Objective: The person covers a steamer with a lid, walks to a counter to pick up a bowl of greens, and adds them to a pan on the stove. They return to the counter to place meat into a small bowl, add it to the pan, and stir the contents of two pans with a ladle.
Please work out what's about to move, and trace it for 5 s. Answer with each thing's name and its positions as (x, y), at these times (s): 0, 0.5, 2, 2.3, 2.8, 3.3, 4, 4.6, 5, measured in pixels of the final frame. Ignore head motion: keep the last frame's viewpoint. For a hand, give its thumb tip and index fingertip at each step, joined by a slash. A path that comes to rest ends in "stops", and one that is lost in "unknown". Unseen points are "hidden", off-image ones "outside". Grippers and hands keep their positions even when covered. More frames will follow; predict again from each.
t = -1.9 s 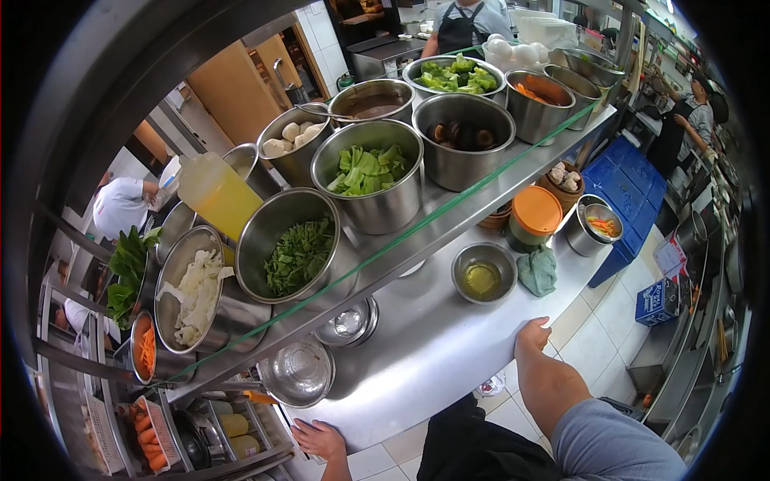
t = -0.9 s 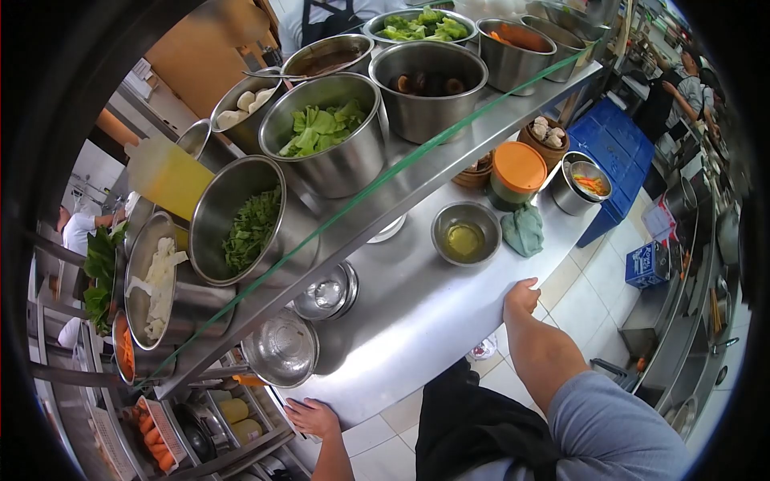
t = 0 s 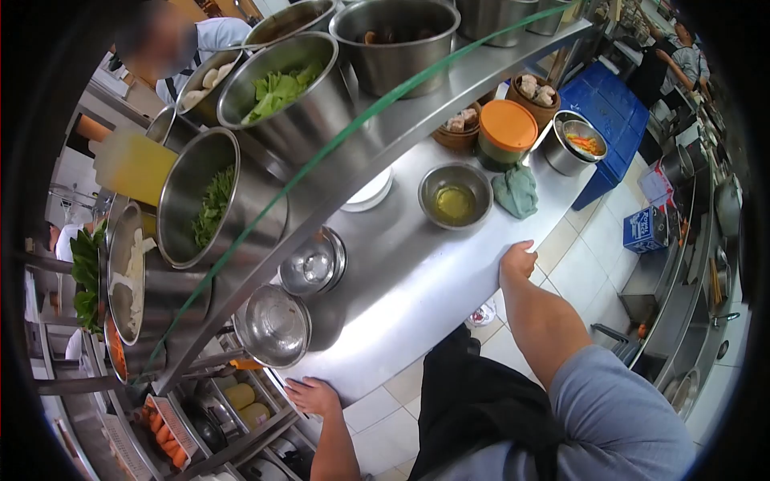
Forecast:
small steel bowl: (308, 263) (308, 263) (443, 453) outside outside outside outside outside outside
meat slices: hidden (315, 258) (450, 421) (477, 480) outside outside outside hidden hidden
left hand: (306, 381)/(288, 382) (306, 381)/(288, 384) outside outside outside outside outside outside outside
right hand: (533, 242)/(532, 255) (529, 252)/(531, 258) outside outside outside outside outside outside outside

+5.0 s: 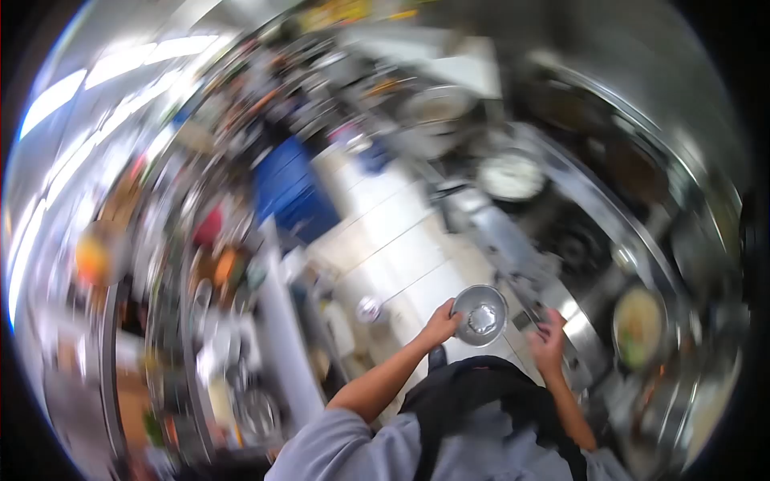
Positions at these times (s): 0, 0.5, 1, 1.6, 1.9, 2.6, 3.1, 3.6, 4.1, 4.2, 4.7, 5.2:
small steel bowl: (479, 315) (273, 361) hidden hidden hidden hidden hidden hidden hidden hidden hidden hidden
steel ladle with wooden handle: (593, 292) (593, 292) (589, 297) (549, 211) (495, 175) (486, 166) (465, 166) (446, 153) (473, 161) (476, 152) (461, 171) (463, 166)
left hand: (462, 313)/(464, 305) (279, 371)/(274, 372) (259, 339)/(264, 334) (489, 252)/(497, 245) (490, 203)/(494, 203) (461, 184)/(467, 172) (422, 182)/(437, 170) (407, 164)/(421, 154) (441, 181)/(450, 169) (444, 172)/(452, 161) (449, 185)/(453, 186) (439, 184)/(447, 176)
right hand: (533, 338)/(551, 312) (562, 305)/(559, 314) (555, 315)/(552, 318) (497, 274)/(494, 285) (480, 241)/(477, 250) (446, 382)/(450, 384) (498, 339)/(492, 343) (490, 351)/(484, 354) (492, 344)/(487, 347) (491, 346)/(486, 347) (473, 354)/(473, 356) (491, 348)/(487, 350)

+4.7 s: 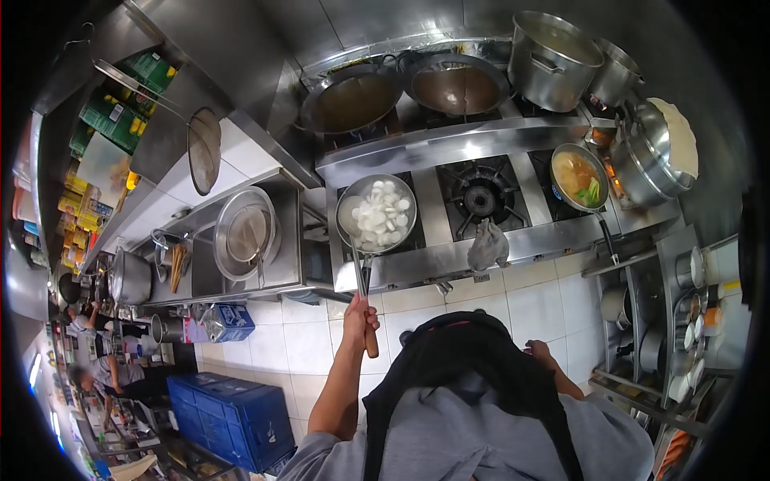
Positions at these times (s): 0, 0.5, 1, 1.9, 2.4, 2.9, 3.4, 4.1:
steel ladle with wooden handle: (359, 274) (363, 272) (363, 267) (375, 258) (336, 280) (363, 265) (339, 251) (367, 272)
left hand: (366, 298)/(367, 294) (369, 315)/(358, 296) (368, 316)/(357, 298) (369, 309)/(362, 287) (321, 336)/(317, 314) (361, 315)/(354, 300) (342, 288)/(332, 271) (376, 308)/(366, 293)
right hand: (525, 345)/(526, 345) (531, 328)/(530, 331) (532, 334)/(529, 337) (531, 338)/(530, 340) (532, 338)/(531, 342) (534, 336)/(533, 338) (537, 345)/(535, 347) (535, 337)/(534, 340)

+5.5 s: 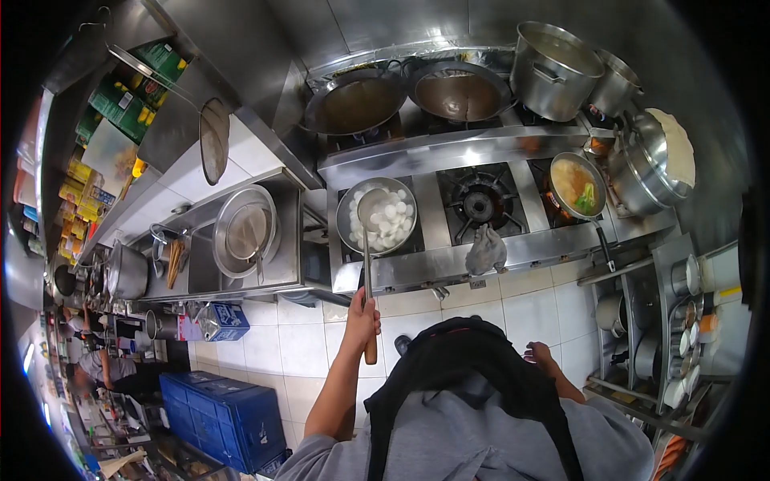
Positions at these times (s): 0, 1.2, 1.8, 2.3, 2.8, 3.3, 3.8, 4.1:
steel ladle with wooden handle: (367, 268) (362, 241) (342, 274) (351, 274) (350, 255) (368, 276) (378, 269) (370, 267)
left hand: (375, 301)/(370, 291) (365, 284)/(355, 265) (333, 322)/(329, 300) (348, 323)/(340, 305) (357, 299)/(348, 283) (371, 304)/(370, 295) (384, 312)/(374, 296) (378, 312)/(366, 295)

